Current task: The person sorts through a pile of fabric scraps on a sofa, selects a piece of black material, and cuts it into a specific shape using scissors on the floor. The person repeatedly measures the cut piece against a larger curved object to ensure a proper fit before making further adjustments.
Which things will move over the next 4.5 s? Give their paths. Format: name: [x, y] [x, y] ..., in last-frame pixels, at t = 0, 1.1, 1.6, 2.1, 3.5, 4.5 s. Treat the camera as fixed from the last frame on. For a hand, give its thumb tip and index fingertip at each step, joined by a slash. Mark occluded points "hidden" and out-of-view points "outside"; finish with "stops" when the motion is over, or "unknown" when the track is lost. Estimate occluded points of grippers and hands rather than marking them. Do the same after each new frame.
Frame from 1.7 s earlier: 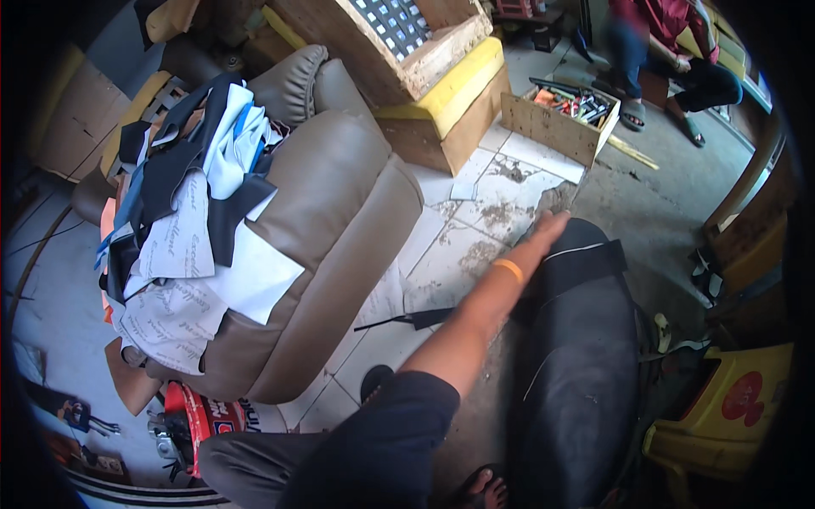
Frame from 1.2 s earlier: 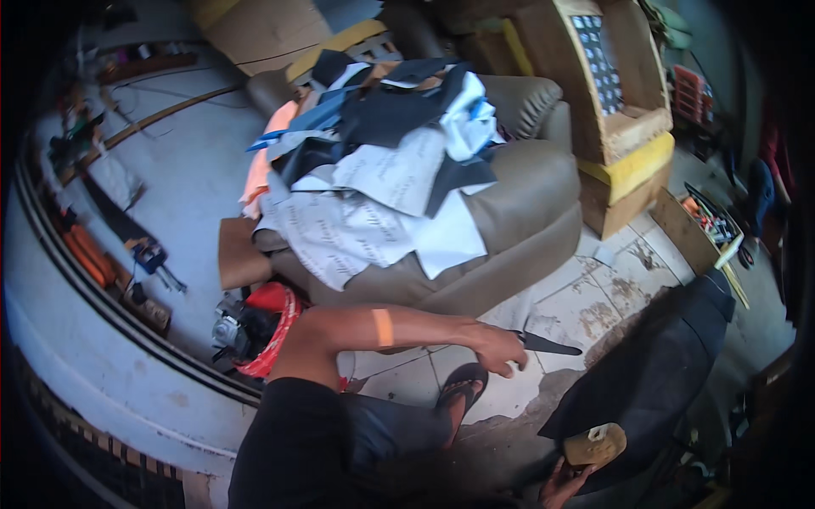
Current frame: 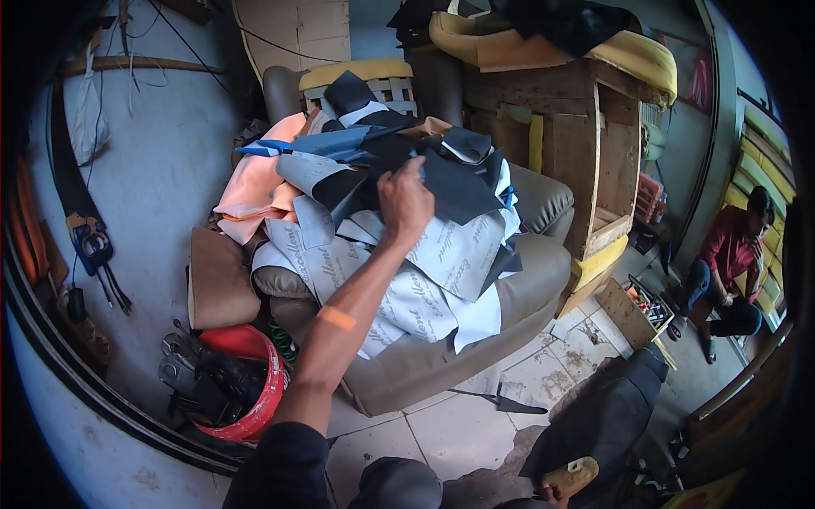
large blue-gray vinyl scrap: [337, 150] [420, 253] [398, 268] [428, 160] [410, 122] [410, 122]
black checkered scrap with gray backing: hidden hidden [339, 180] [339, 180] [388, 135] [617, 425]
left hand: [425, 187]/[432, 168] [395, 274]/[397, 254] [436, 337]/[439, 326] [372, 362]/[383, 332] [345, 246]/[340, 246] [417, 193]/[423, 190]
right hand: [551, 480]/[548, 480] [564, 403]/[563, 400] [445, 350]/[433, 292] [459, 125]/[459, 120] [453, 148]/[455, 148] [567, 444]/[570, 443]

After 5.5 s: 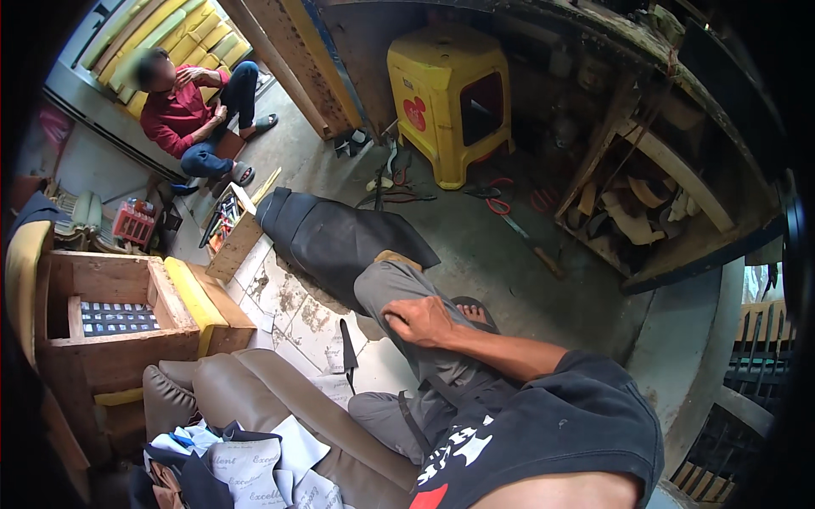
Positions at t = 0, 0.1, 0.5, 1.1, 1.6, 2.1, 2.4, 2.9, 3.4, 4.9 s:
black checkered scrap with gray backing: [388, 290] [390, 288] hidden hidden hidden hidden hidden [353, 135] [268, 438] [298, 397]
large black vinyl sheet with printed backing: [229, 473] [229, 473] [229, 473] [229, 473] [229, 473] [211, 495] [193, 498] [212, 485] [218, 480] [154, 505]
brown vinyl scrap: [163, 484] [163, 484] [163, 484] [163, 484] [163, 484] [163, 484] [169, 508] [170, 506] outside outside
right hand: [390, 321]/[387, 315] [393, 317]/[391, 311] [373, 314]/[369, 309] [490, 195]/[489, 198] [507, 243]/[511, 244] [509, 241]/[514, 241] [491, 206]/[497, 205] [400, 132]/[399, 121] [269, 412]/[250, 415] [297, 384]/[287, 386]

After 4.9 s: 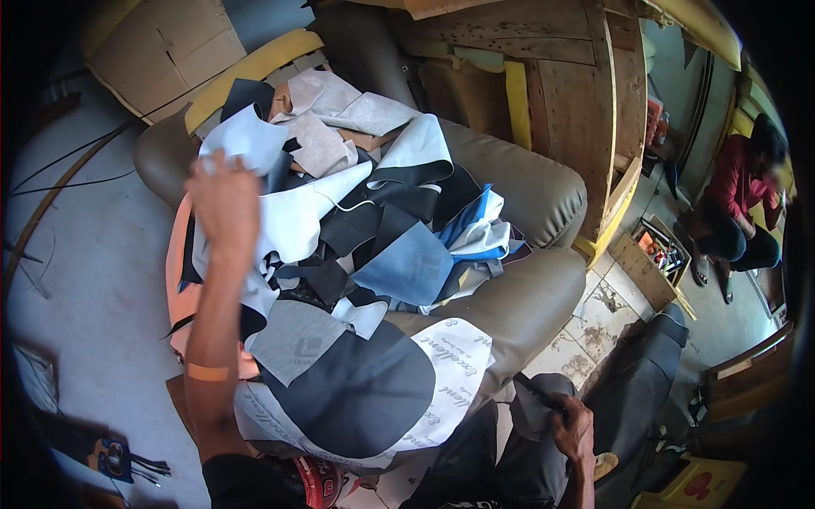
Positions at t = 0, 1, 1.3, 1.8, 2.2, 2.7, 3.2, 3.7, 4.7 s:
black checkered scrap with gray backing: [537, 401] [525, 403] [531, 404] [474, 223] [415, 170] stops
long black vinyl strip with white backing: [244, 140] [227, 46] [223, 93] [210, 125] [305, 467] [441, 410] [531, 432] [531, 437] [564, 425]
small blue vinyl scrap: [405, 265] [405, 265] [405, 265] [405, 265] [405, 265] [405, 265] [420, 272] hidden hidden
left hand: [268, 186]/[249, 172] outside outside/[190, 6] [76, 64]/[99, 51] outside [320, 431]/[316, 422] [425, 248]/[410, 221] [447, 310]/[431, 273] [266, 400]/[230, 397]
right hand: [559, 416]/[555, 397] [558, 425]/[554, 407] [558, 430]/[554, 412] [517, 328]/[520, 267] [453, 437]/[434, 311] [577, 402]/[579, 393] [545, 449]/[550, 445] [547, 438]/[551, 436] [571, 464]/[572, 454]

